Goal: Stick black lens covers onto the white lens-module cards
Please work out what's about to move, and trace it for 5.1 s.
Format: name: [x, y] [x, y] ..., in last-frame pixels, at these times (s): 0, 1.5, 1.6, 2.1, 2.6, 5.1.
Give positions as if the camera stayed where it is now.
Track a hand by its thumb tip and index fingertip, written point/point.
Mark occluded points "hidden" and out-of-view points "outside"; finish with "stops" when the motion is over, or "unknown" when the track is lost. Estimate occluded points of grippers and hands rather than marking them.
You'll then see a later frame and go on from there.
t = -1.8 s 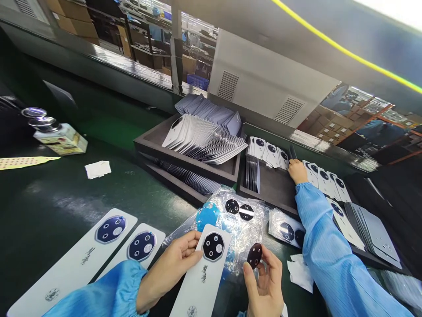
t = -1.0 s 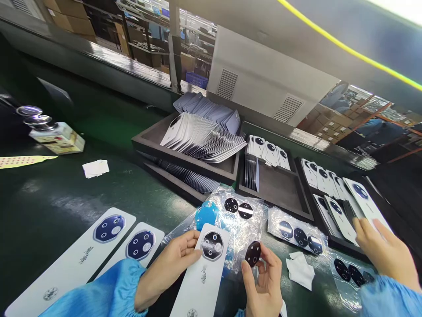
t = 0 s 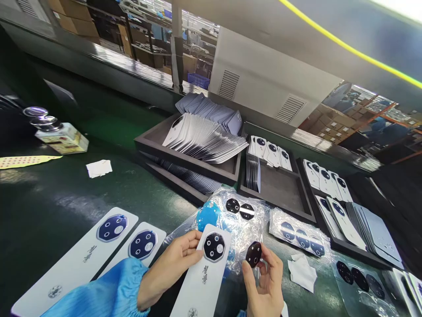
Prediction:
white lens-module card: [202, 275] [201, 299] [201, 299] [198, 299] [190, 304] [184, 310]
black round lens cover: [254, 254] [219, 266] [218, 265] [216, 265] [211, 267] [203, 271]
left hand: [212, 247]/[215, 242] [216, 266]/[223, 261] [217, 265]/[222, 261] [212, 256]/[213, 265] [209, 258]/[214, 252] [211, 280]/[208, 257]
right hand: [249, 256]/[258, 245] [219, 276]/[220, 252] [219, 276]/[221, 252] [217, 274]/[218, 251] [208, 273]/[213, 249] outside/[215, 299]

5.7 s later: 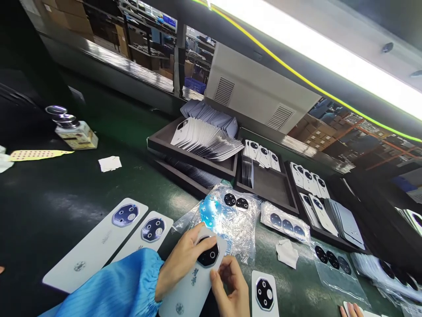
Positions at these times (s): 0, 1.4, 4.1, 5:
black round lens cover: [208, 253] [199, 240] hidden hidden
white lens-module card: [142, 245] [142, 245] [120, 280] outside
blue protective film: [153, 230] [153, 230] [147, 239] [233, 297]
left hand: [219, 234]/[211, 241] [212, 224]/[202, 227] unknown
right hand: [214, 265]/[210, 271] [205, 274]/[203, 278] outside/[113, 284] outside

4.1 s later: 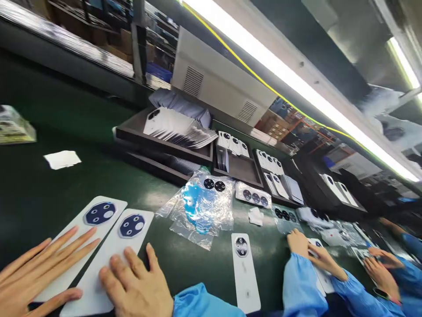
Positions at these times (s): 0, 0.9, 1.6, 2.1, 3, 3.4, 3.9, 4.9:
white lens-module card: [111, 262] [217, 285] [217, 266] stops
blue protective film: hidden hidden [190, 239] [192, 234] [195, 220] hidden hidden hidden
blue protective film: [132, 225] [219, 252] [217, 251] [217, 251] [217, 251] [217, 251] [217, 251] [221, 252]
right hand: [94, 310]/[103, 268] [216, 307]/[209, 290] [179, 304]/[174, 281] [183, 293]/[175, 277] [184, 292]/[172, 280] [185, 290]/[175, 278] [199, 296]/[190, 277] [230, 278]/[223, 274]

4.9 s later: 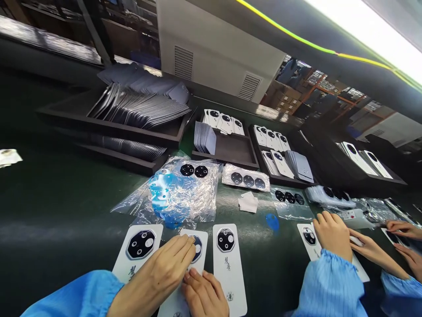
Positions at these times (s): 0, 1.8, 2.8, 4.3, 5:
blue protective film: [194, 248] hidden [157, 190] hidden hidden
left hand: [175, 256]/[192, 254] [167, 310]/outside [149, 181]/[152, 187] [164, 177]/[163, 177] [162, 180]/[171, 177]
right hand: [197, 283]/[191, 277] [200, 297]/[182, 289] [266, 234]/[256, 225] [185, 187]/[180, 193] [193, 175]/[186, 173]

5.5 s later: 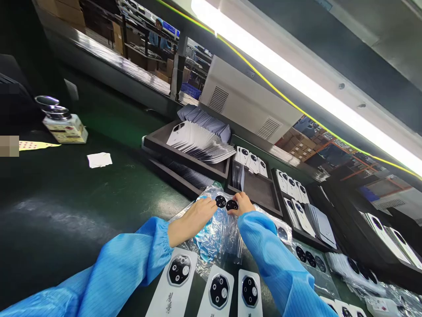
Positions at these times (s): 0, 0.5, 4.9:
white lens-module card: [172, 291] [172, 291] [214, 252]
black round lens cover: [232, 205] [231, 206] [232, 271]
left hand: [207, 210]/[212, 217] [194, 213]/[199, 213] [226, 231]/[225, 224]
right hand: [227, 204]/[230, 199] [227, 209]/[228, 201] [233, 278]/[239, 259]

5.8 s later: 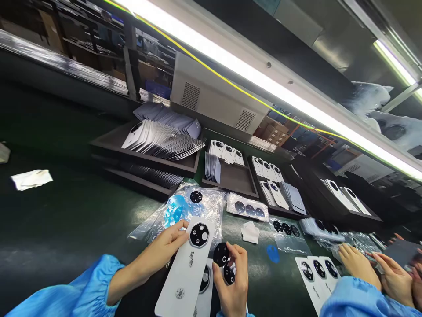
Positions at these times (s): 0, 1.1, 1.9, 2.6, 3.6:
black round lens cover: [222, 254] [218, 253] [215, 249] stops
left hand: [198, 229]/[197, 233] [192, 240]/[188, 245] [191, 235]/[186, 243] [191, 234]/[187, 240] [189, 235]/[186, 239]
right hand: [220, 260]/[225, 244] [216, 258]/[221, 242] [213, 255]/[219, 240] stops

